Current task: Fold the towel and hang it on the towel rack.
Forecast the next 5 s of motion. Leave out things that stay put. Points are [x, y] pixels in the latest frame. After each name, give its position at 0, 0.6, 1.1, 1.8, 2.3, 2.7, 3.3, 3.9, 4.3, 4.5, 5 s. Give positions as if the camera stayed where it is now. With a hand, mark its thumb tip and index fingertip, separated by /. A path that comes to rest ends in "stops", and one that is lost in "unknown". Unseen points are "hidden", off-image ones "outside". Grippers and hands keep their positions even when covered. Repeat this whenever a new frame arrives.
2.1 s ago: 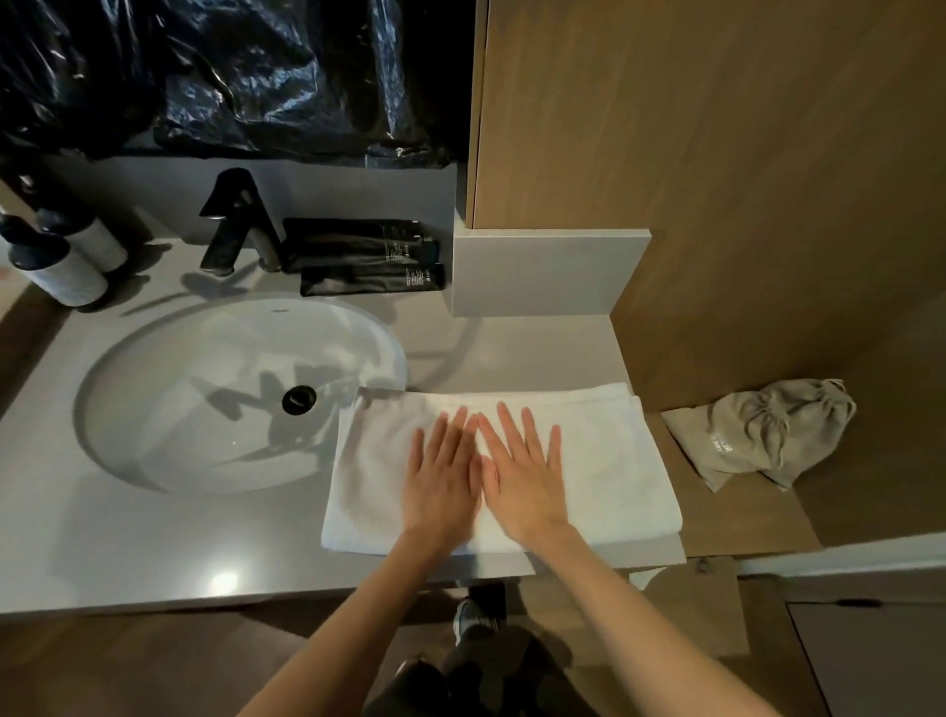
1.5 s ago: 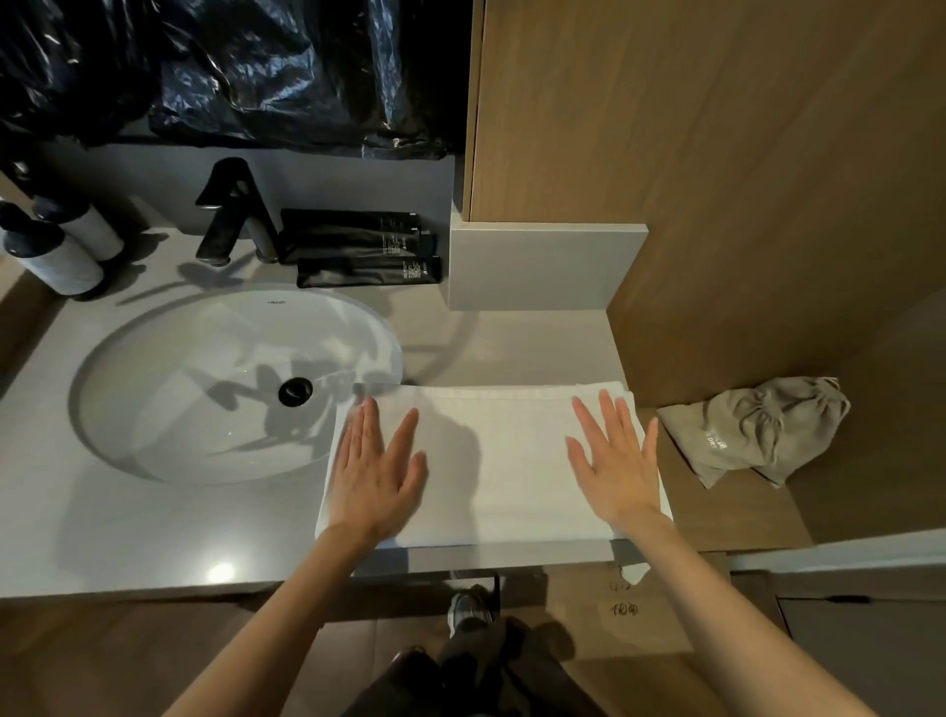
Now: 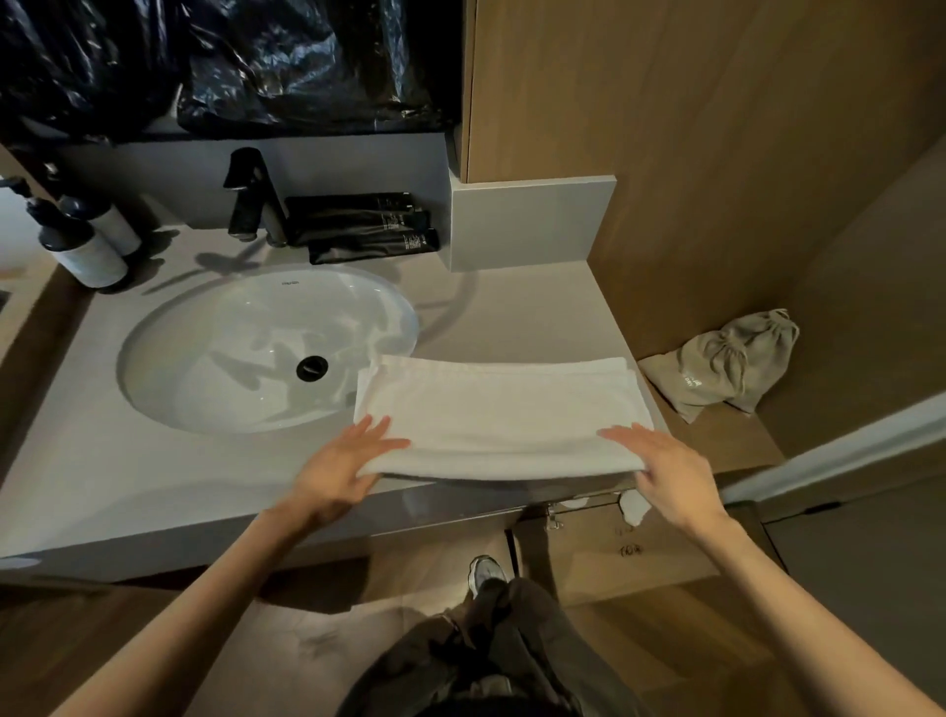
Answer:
white folded towel: [503, 418] [516, 417] [509, 370] [521, 341] stops
left hand: [390, 466]/[419, 442] [390, 339]/[356, 359] [385, 320]/[390, 311] [394, 321]/[402, 332] [403, 300]/[392, 326] [402, 317]/[389, 324] [404, 335]/[391, 330] [505, 345]/[499, 335] [492, 347]/[479, 334] [472, 348]/[458, 320] [466, 331]/[453, 308]
right hand: [637, 461]/[599, 420] [666, 352]/[668, 365] [635, 332]/[636, 323] [637, 322]/[655, 320] [624, 336]/[646, 330] [638, 336]/[656, 331] [637, 335]/[640, 335] [513, 368]/[519, 309] [526, 356]/[534, 319] [561, 351]/[569, 323] [576, 349]/[585, 317]

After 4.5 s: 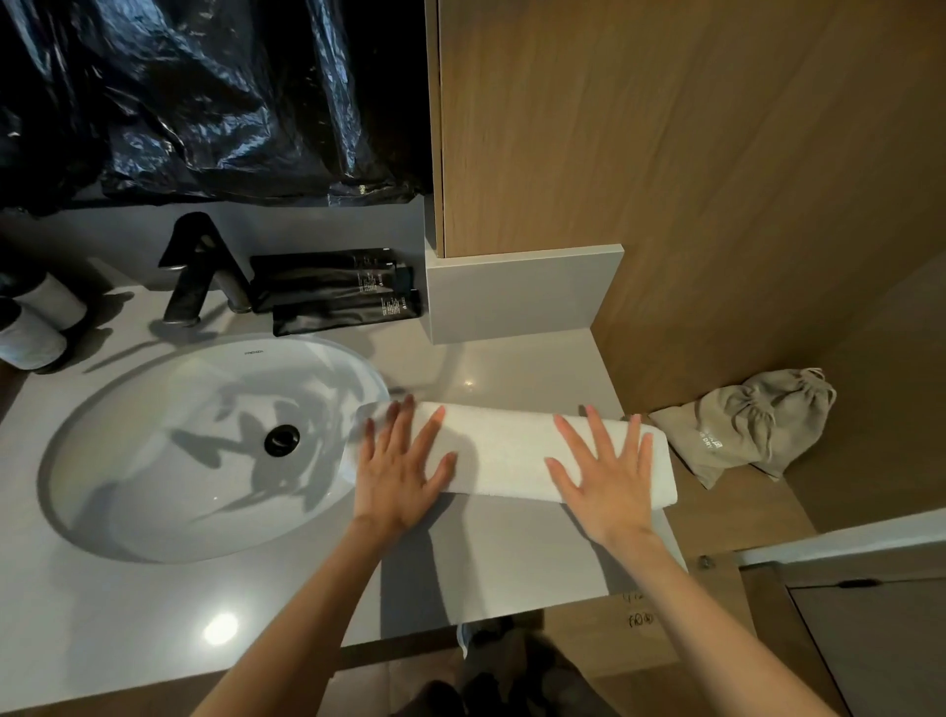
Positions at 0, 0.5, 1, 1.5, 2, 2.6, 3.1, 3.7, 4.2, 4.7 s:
white folded towel: [507, 454] [508, 454] [507, 455] [495, 487] [496, 487] [524, 553] outside hidden hidden hidden
left hand: [448, 452]/[435, 412] [440, 437]/[428, 400] [454, 434]/[455, 408] [463, 460]/[444, 477] [486, 417]/[485, 410] [508, 486]/[485, 451] outside unknown
right hand: [554, 456]/[565, 416] [571, 459]/[583, 416] [536, 485]/[520, 455] [527, 438]/[532, 413] [526, 425]/[550, 382] [561, 509]/[584, 448] unknown

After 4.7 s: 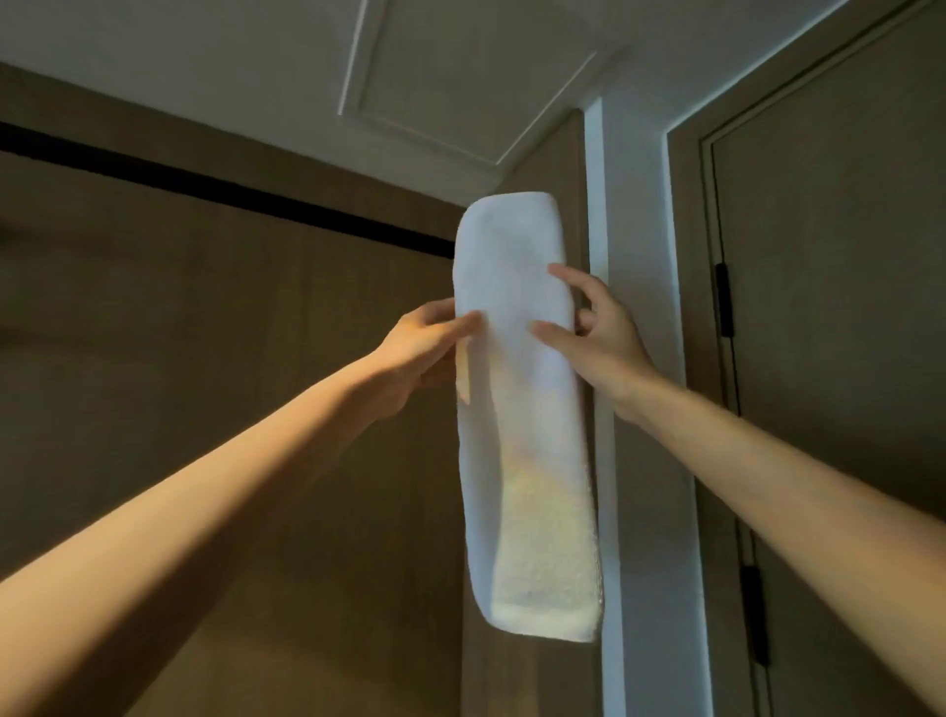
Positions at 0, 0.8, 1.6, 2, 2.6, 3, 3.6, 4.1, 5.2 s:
white folded towel: [523, 414] [544, 321] [503, 318] [509, 324] [506, 310] [524, 306] [521, 300] [517, 302] [508, 299]
left hand: [483, 314]/[486, 311] [512, 301]/[513, 269] [510, 271]/[485, 275] [523, 324]/[501, 311] [506, 323]/[492, 324] [537, 312]/[531, 310] [484, 275]/[466, 260] [492, 302]/[478, 308] [485, 303]/[456, 294]
right hand: [532, 318]/[549, 264] [553, 244]/[572, 212] [525, 247]/[515, 228] [504, 250]/[490, 229] [496, 279]/[509, 240] [511, 285]/[504, 248] [511, 264]/[507, 238] [521, 304]/[533, 263] [541, 328]/[532, 285]

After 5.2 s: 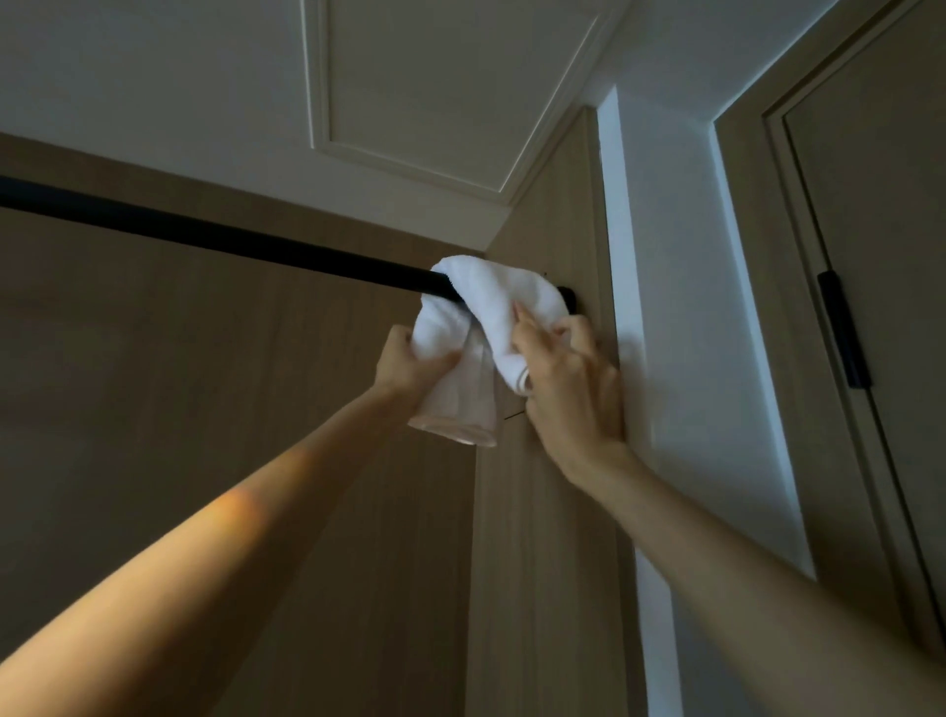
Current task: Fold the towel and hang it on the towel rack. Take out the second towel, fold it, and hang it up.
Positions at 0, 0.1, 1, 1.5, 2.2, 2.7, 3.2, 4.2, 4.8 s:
white folded towel: [485, 340] [484, 339] [501, 338] [522, 340] [521, 344] [501, 335] [544, 361] hidden hidden
left hand: [462, 349]/[425, 339] [477, 356]/[438, 340] [512, 299]/[487, 321] [519, 327]/[502, 336] [513, 380]/[474, 352] [441, 385]/[425, 305] outside/[207, 652] unknown
right hand: [540, 383]/[520, 318] [512, 406]/[503, 346] [503, 411]/[507, 337] [522, 417]/[521, 357] [536, 435]/[533, 365] [548, 452]/[547, 352] outside/[504, 687] unknown

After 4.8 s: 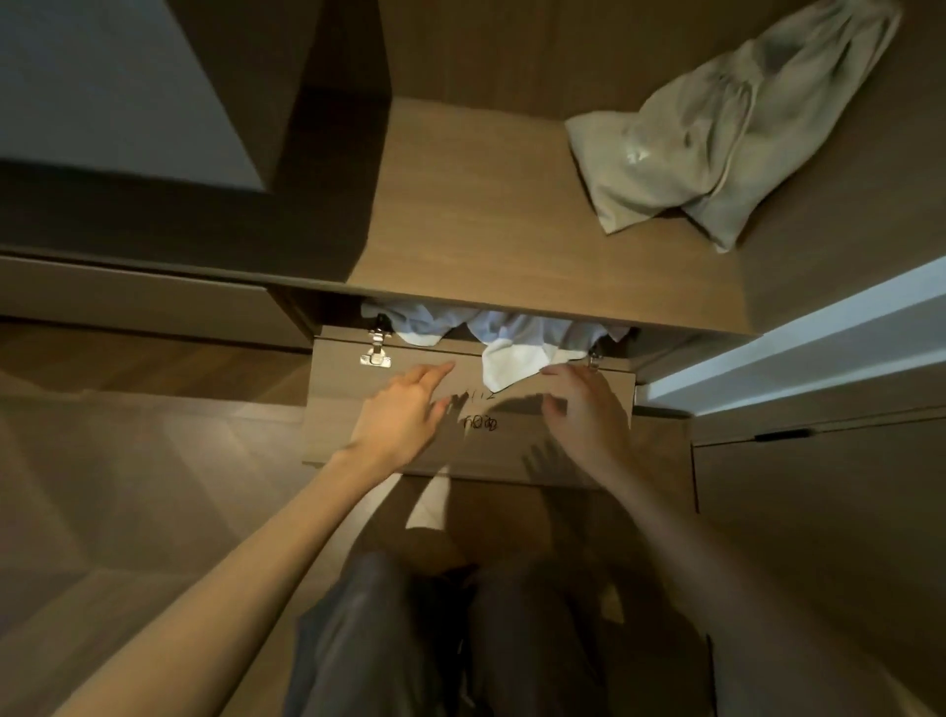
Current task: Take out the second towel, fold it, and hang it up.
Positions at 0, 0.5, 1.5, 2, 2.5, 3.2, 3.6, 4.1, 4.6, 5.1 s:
white crumpled towel: [495, 325] [495, 325] [496, 320] [475, 350] [465, 363] [492, 341] [498, 402] [441, 395] [451, 397] [443, 381]
white crumpled towel: [532, 352] [532, 352] [547, 376] [526, 356] [532, 366] [548, 405] [561, 408] [563, 382] stops
left hand: [448, 393]/[451, 353] [463, 380]/[463, 350] [490, 332]/[485, 326] [457, 366]/[459, 366] [436, 403]/[428, 408] [504, 367]/[499, 315] [471, 358]/[479, 358] [422, 388]/[428, 389] [468, 359]/[452, 328] [423, 373]/[434, 370]
right hand: [545, 394]/[542, 366] [537, 351]/[558, 334] [543, 368]/[548, 355] [508, 348]/[517, 344] [486, 352]/[498, 329] [547, 370]/[536, 358] [531, 371]/[515, 364] [523, 324]/[523, 326] [505, 360]/[475, 331] [508, 337]/[505, 332]

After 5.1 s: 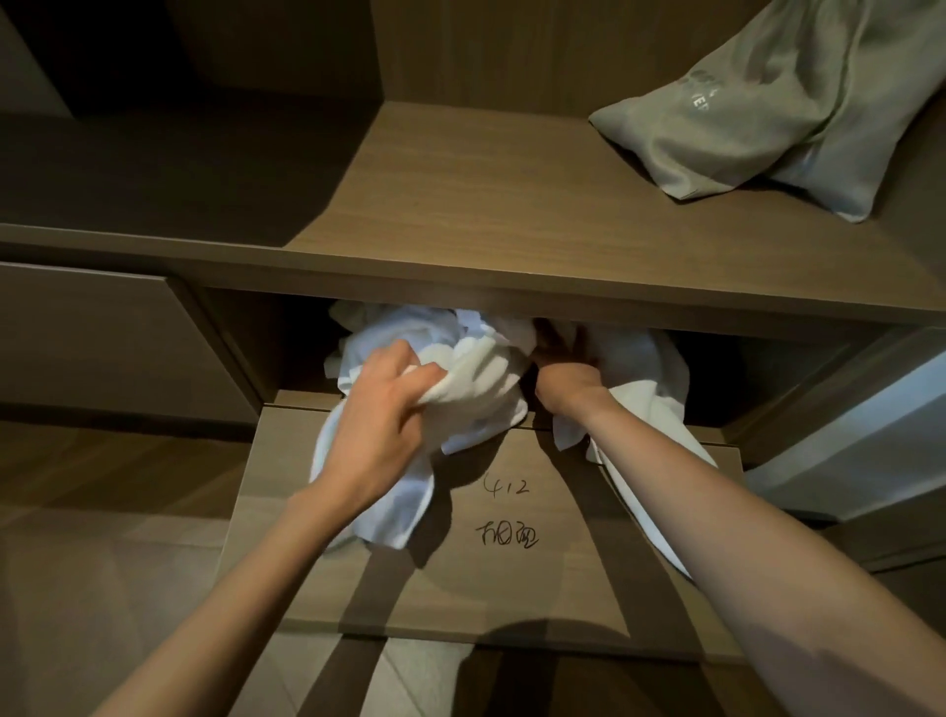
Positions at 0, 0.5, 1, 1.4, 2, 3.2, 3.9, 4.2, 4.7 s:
white crumpled towel: [443, 407] [436, 426] [553, 370] hidden hidden hidden hidden hidden hidden
left hand: [409, 403]/[430, 402] [402, 437]/[398, 412] [451, 384]/[426, 352] unknown
right hand: [544, 386]/[538, 384] [499, 406]/[518, 375] [614, 273]/[622, 258] unknown

